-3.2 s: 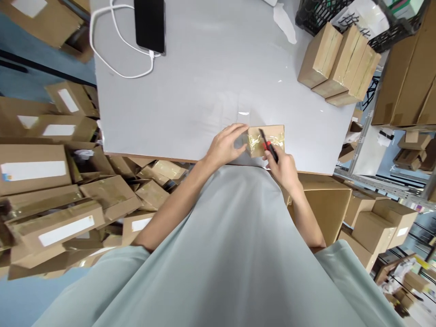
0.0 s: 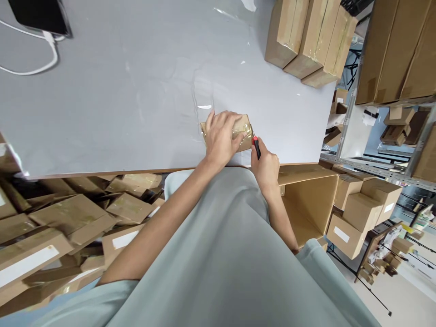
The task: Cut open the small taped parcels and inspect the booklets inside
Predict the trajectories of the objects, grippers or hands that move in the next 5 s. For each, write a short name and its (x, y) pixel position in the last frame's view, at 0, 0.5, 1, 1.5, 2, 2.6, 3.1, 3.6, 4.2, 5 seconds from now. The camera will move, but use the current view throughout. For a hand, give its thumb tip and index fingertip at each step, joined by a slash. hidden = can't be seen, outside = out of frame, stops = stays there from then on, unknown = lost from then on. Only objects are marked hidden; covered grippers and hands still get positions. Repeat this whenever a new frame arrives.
small taped cardboard box: (230, 133) (229, 133) (229, 135) (230, 135) (233, 139) (228, 139) (216, 140) (224, 141) stops
red and black utility knife: (256, 144) (255, 142) (254, 141) (255, 145) (256, 154) (266, 144) (251, 138) (255, 141) (218, 143) (260, 138)
left hand: (247, 132)/(246, 118) (248, 133)/(247, 118) (246, 132)/(248, 119) (247, 135)/(249, 122) (249, 137)/(247, 125) (228, 137)/(223, 120) (188, 145)/(180, 125) (203, 151)/(196, 133) (208, 152)/(201, 135) (208, 153)/(202, 136)
right hand: (254, 147)/(256, 139) (253, 146)/(255, 138) (253, 146)/(256, 144) (256, 152)/(256, 153) (257, 159)/(257, 160) (262, 144)/(257, 150) (245, 138)/(243, 143) (252, 145)/(251, 143) (219, 146)/(225, 144) (263, 139)/(266, 141)

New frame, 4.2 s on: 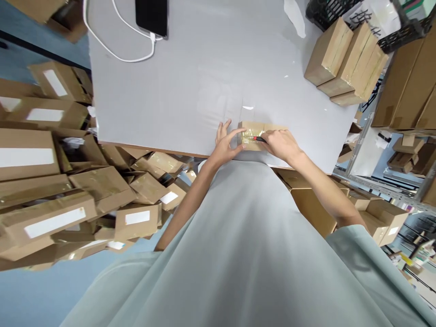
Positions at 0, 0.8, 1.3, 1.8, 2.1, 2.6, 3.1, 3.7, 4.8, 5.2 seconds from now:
small taped cardboard box: (262, 136) (263, 138) (262, 138) (251, 139) (254, 140) (273, 140) stops
red and black utility knife: (259, 139) (291, 141) (297, 146) (284, 149) (285, 145) (295, 140) (285, 144) (268, 149) (266, 154) (266, 158)
left hand: (248, 145)/(243, 131) (247, 146)/(242, 132) (245, 146)/(241, 131) (228, 142)/(223, 128) (229, 142)/(225, 126) (252, 131)/(251, 128) (256, 131)/(257, 129) (258, 129)/(258, 129) stops
right hand: (261, 141)/(263, 141) (294, 142)/(295, 145) (297, 147)/(297, 148) (283, 146)/(279, 150) (279, 144)/(280, 150) (289, 140)/(287, 144) (285, 148)/(283, 141) (270, 154)/(267, 148) (271, 161)/(268, 161) unknown

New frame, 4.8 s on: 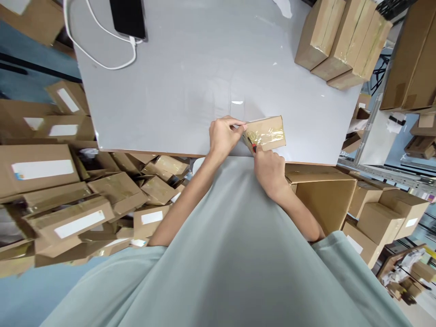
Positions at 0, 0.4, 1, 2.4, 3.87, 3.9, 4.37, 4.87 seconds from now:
small taped cardboard box: (264, 134) (265, 133) (265, 135) (267, 132) (269, 141) stops
red and black utility knife: (254, 148) (259, 154) (267, 164) (295, 139) (301, 155) (301, 155) (301, 153) (308, 156)
left hand: (245, 126)/(247, 125) (244, 126)/(247, 126) (245, 126)/(246, 125) (277, 133)/(279, 124) (275, 142)/(279, 133) stops

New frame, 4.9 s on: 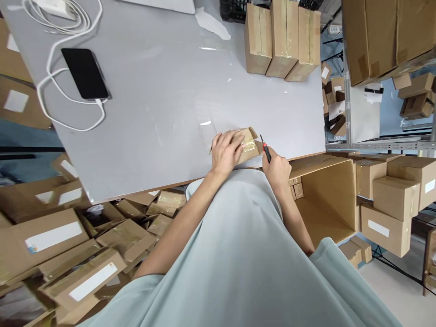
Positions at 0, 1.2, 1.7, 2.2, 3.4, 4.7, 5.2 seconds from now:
small taped cardboard box: (238, 146) (233, 146) (207, 145) (211, 141) (208, 143) (207, 142) (212, 146)
red and black utility knife: (266, 150) (265, 141) (261, 148) stops
left hand: (244, 145)/(246, 136) (207, 149)/(207, 150) (177, 154)/(178, 155) (186, 144)/(185, 140) (210, 149)/(192, 125) (187, 143)/(164, 122) (220, 148)/(212, 150)
right hand: (264, 152)/(265, 147) (252, 138)/(250, 140) (235, 142)/(238, 140) (240, 142)/(242, 143) (236, 144)/(232, 133) (229, 143)/(231, 125) (249, 141)/(246, 130)

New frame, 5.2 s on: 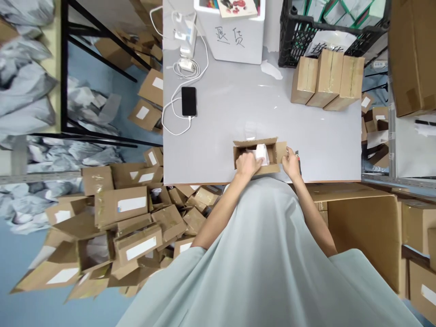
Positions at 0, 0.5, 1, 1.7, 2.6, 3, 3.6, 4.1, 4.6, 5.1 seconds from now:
pink illustrated booklet: (261, 156) (263, 155) (259, 161) (234, 167) (242, 163) (227, 159) (231, 151) (232, 162) (232, 170) (237, 172)
translucent white wrapper: (261, 153) (261, 154) (257, 162) (228, 167) (227, 162) (222, 158) (230, 148) (231, 158) (232, 164) (244, 164)
left hand: (260, 159)/(252, 160) (257, 158)/(252, 162) (247, 165)/(245, 174) (227, 188)/(229, 167) (195, 162)/(198, 153) (214, 165)/(226, 163) (218, 160)/(221, 159) (224, 171)/(224, 154) (206, 168)/(216, 180) (226, 171)/(226, 170)
right hand: (284, 157)/(283, 147) (287, 154)/(288, 146) (273, 162)/(276, 148) (238, 172)/(243, 164) (247, 171)/(251, 163) (244, 158)/(240, 156) (236, 158)/(241, 161) (236, 163)/(241, 163) (243, 166)/(252, 170) (255, 166)/(257, 173)

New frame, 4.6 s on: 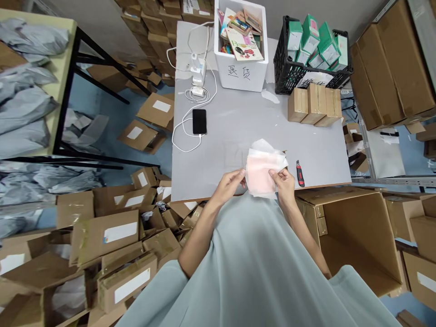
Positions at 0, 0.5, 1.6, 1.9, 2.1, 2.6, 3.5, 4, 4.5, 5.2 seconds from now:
pink illustrated booklet: (262, 174) (263, 176) (244, 148) (240, 146) (243, 149) (251, 158) (255, 174) (253, 174) (249, 168) (244, 165)
translucent white wrapper: (265, 167) (269, 169) (266, 164) (265, 158) (267, 158) (268, 165) stops
left hand: (248, 171)/(248, 183) (257, 175)/(252, 176) (240, 154)/(235, 157) (235, 152)/(231, 155) (240, 154)/(236, 157) (255, 165)/(251, 166) (250, 176)/(248, 171) (242, 176)/(242, 171) (238, 170)/(236, 167) (252, 173)/(250, 172)
right hand: (269, 170)/(273, 175) (278, 169)/(277, 177) (259, 170)/(260, 169) (261, 163)/(257, 163) (270, 162)/(267, 158) (261, 173)/(258, 172) (266, 181)/(263, 180) (269, 180)/(266, 181) (263, 173)/(261, 174) (250, 175)/(256, 175)

